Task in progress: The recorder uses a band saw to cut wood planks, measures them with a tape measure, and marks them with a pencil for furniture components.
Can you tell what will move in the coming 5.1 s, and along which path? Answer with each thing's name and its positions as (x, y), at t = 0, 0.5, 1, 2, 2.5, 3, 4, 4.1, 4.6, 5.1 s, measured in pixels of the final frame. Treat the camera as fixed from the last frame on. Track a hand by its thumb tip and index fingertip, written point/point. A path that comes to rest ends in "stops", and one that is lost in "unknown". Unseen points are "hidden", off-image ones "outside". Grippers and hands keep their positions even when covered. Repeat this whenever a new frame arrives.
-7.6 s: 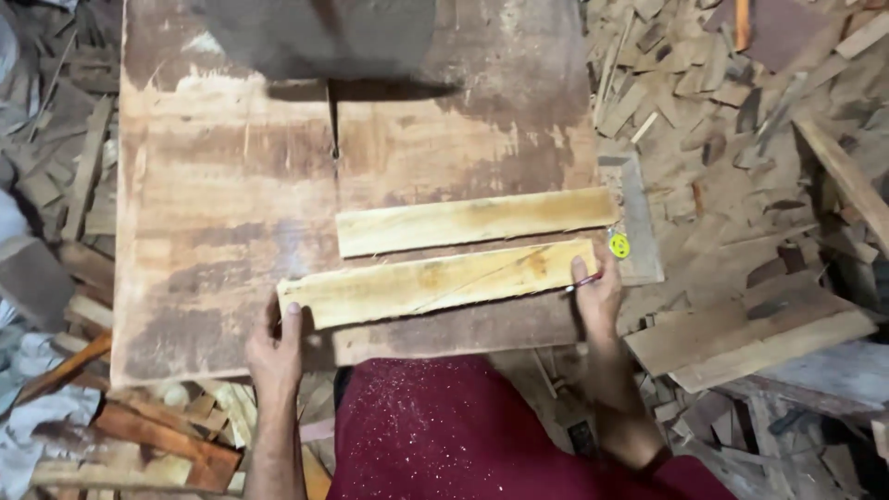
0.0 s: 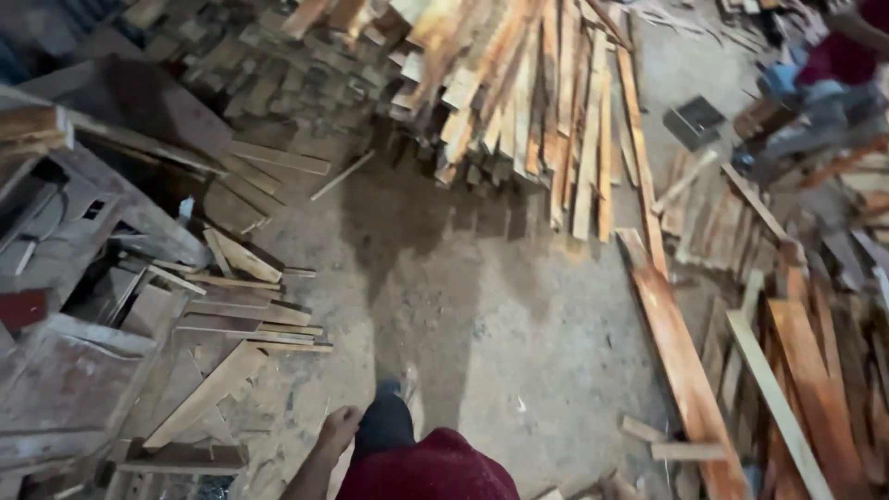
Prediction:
left hand: (364, 409)/(363, 417) (327, 306)/(325, 317) (299, 229)/(300, 243) (244, 90)/(246, 102) (262, 129)/(255, 143) (251, 93)/(247, 110) (315, 81)/(314, 90) (323, 76)/(323, 84) (307, 93)/(306, 100) (298, 96)/(294, 105)

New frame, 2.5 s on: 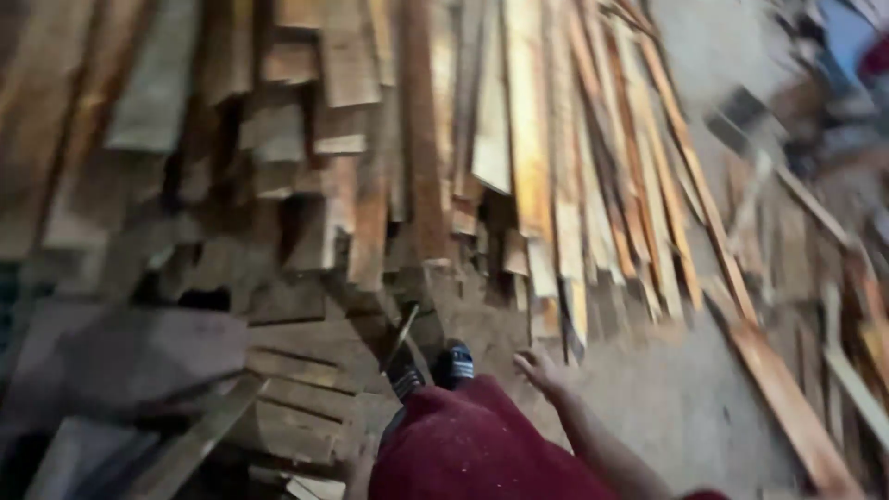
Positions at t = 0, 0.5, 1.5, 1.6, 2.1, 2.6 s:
left hand: (378, 429)/(366, 437) (344, 388)/(342, 406) (431, 348)/(423, 348) (440, 340)/(433, 336) (431, 375)/(427, 376) (417, 379)/(409, 384)
right hand: (514, 356)/(513, 353) (529, 409)/(527, 410) (567, 424)/(560, 425) (557, 431)/(548, 433) (569, 402)/(560, 404) (568, 371)/(561, 374)

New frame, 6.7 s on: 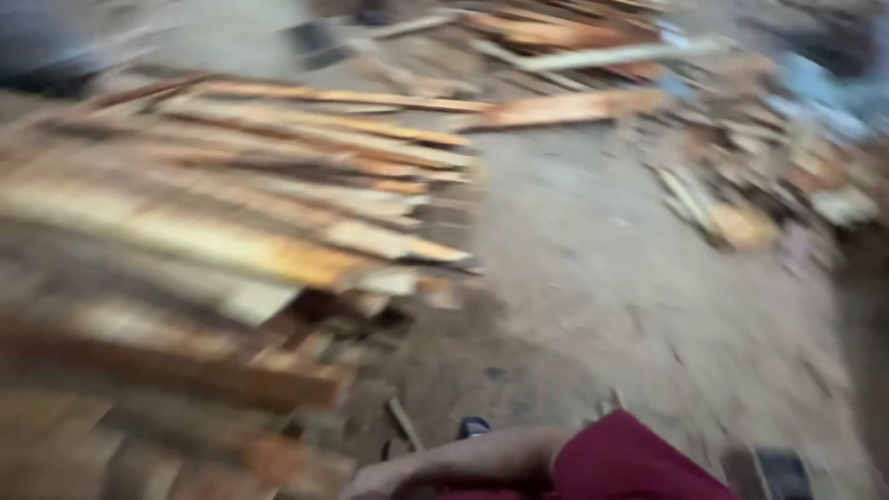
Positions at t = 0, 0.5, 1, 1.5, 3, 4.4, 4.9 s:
reddish plank with bark edge: hidden hidden hidden hidden (824, 59) (783, 96) (874, 37)
tan tapered wood plank: hidden (786, 154) (786, 154) (786, 154) (786, 154) (786, 154) (809, 130)
frayed white sack cloth: hidden hidden (811, 124) (811, 124) (811, 124) (811, 124) (830, 115)
right hand: outside (749, 391)/(739, 394) (647, 360)/(643, 363) (720, 333)/(711, 339) (838, 106)/(828, 115) (759, 130)/(748, 134) (840, 106)/(821, 109)

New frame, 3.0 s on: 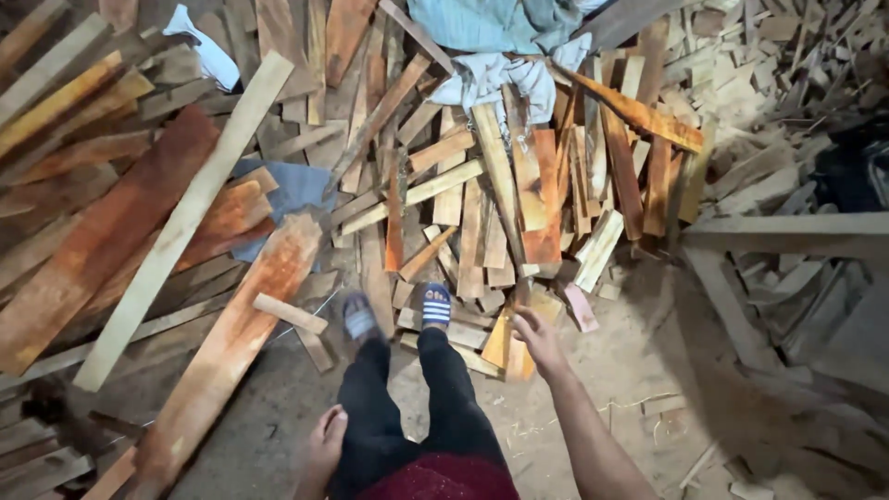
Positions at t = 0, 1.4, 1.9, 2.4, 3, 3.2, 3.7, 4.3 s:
reddish plank with bark edge: (442, 147) (437, 121) (484, 97) (523, 139) (557, 369) (550, 348) (547, 419) (524, 395)
tan tapered wood plank: (497, 181) (497, 181) (505, 265) (523, 291) (485, 304) (511, 333) (526, 382) (580, 401)
frayed white sack cloth: (497, 83) (497, 83) (514, 99) (511, 109) (510, 144) stops
right hand: (516, 318)/(513, 311) (448, 149)/(439, 151) (518, 191)/(497, 203) (539, 266)/(519, 277) outside/(459, 493) outside/(513, 487) outside outside/(584, 485)

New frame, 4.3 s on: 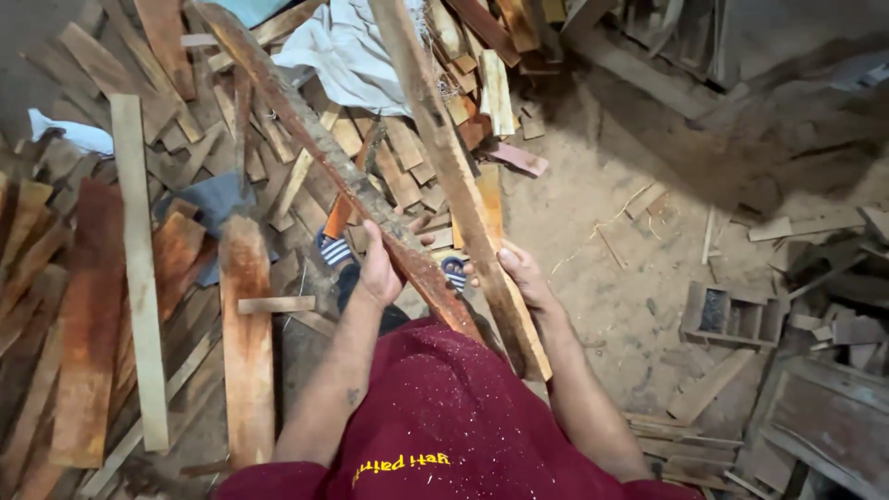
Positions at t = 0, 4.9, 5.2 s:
reddish plank with bark edge: (340, 174) (346, 76) (346, 76)
tan tapered wood plank: (458, 187) hidden (254, 234)
narrow yellowish wood slat: (296, 183) hidden (283, 234)
thin brown wood strip: hidden (270, 119) (295, 119)
right hand: (501, 250)/(477, 240) (278, 144)/(284, 147) (323, 151)/(321, 162)

